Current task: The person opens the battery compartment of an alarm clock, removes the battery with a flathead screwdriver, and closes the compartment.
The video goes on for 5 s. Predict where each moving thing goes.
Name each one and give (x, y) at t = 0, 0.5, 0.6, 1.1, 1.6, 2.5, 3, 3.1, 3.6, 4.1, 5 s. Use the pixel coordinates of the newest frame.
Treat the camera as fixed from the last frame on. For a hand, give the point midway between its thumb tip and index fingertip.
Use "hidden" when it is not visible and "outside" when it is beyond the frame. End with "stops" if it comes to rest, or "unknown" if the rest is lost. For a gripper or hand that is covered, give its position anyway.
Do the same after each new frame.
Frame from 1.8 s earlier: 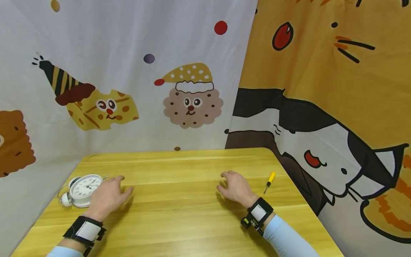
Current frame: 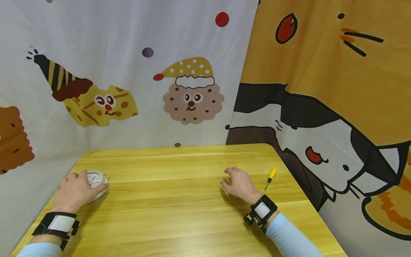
white twin-bell alarm clock: (89, 186) (89, 186) (89, 186) (89, 186) (89, 187) (91, 184) (98, 182) (99, 182) (105, 180) (111, 179) (123, 178)
left hand: (94, 181) (91, 182) (90, 182) (90, 182) (90, 181) (91, 179) (97, 175) (99, 174) (105, 173) (112, 172) (126, 171)
right hand: (225, 178) (226, 179) (226, 179) (226, 179) (224, 180) (224, 181) (223, 182) (223, 182) (219, 182) (216, 183) (215, 183)

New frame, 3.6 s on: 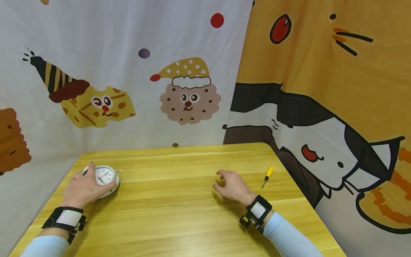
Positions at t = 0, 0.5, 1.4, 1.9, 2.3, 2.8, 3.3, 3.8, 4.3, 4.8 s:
white twin-bell alarm clock: (102, 181) (108, 179) (120, 178) (128, 177) (133, 178) (140, 179) (146, 182) (155, 182) (163, 185) (169, 188)
left hand: (102, 174) (109, 173) (123, 171) (131, 171) (136, 172) (143, 174) (150, 178) (160, 178) (168, 181) (175, 185)
right hand: (217, 181) (214, 182) (212, 182) (212, 183) (210, 183) (210, 184) (208, 184) (208, 184) (208, 184) (205, 186)

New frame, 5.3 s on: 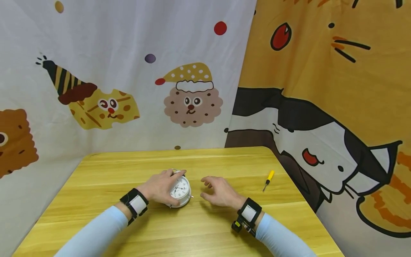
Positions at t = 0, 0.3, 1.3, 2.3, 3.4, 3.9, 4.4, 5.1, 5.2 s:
white twin-bell alarm clock: (178, 190) (181, 190) (187, 193) (185, 193) (188, 192) (187, 191) (186, 190) (185, 188) (185, 187)
left hand: (184, 188) (186, 188) (193, 191) (182, 198) (187, 195) (187, 190) (183, 191) (182, 188) (182, 187)
right hand: (203, 189) (201, 189) (196, 192) (195, 199) (193, 195) (193, 193) (194, 192) stops

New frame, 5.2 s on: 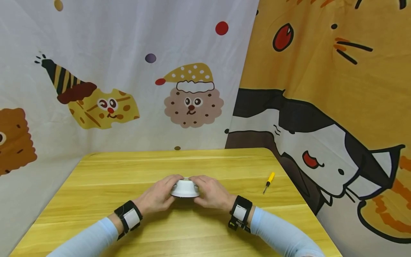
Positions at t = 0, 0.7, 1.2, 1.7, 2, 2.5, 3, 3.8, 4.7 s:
left hand: (181, 188) (182, 183) (183, 180) (184, 177) (184, 176) (185, 175) (185, 175) (188, 175) (187, 182)
right hand: (193, 191) (194, 185) (193, 181) (193, 178) (194, 177) (195, 176) (195, 177) (196, 179) (195, 182)

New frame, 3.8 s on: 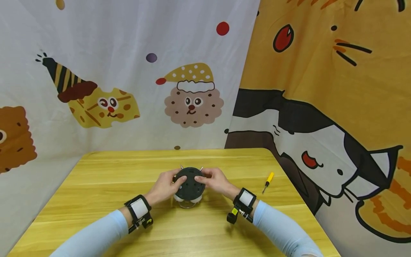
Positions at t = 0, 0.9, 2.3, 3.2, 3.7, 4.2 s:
left hand: (188, 175) (187, 182) (183, 184) (185, 181) (189, 183) (188, 183)

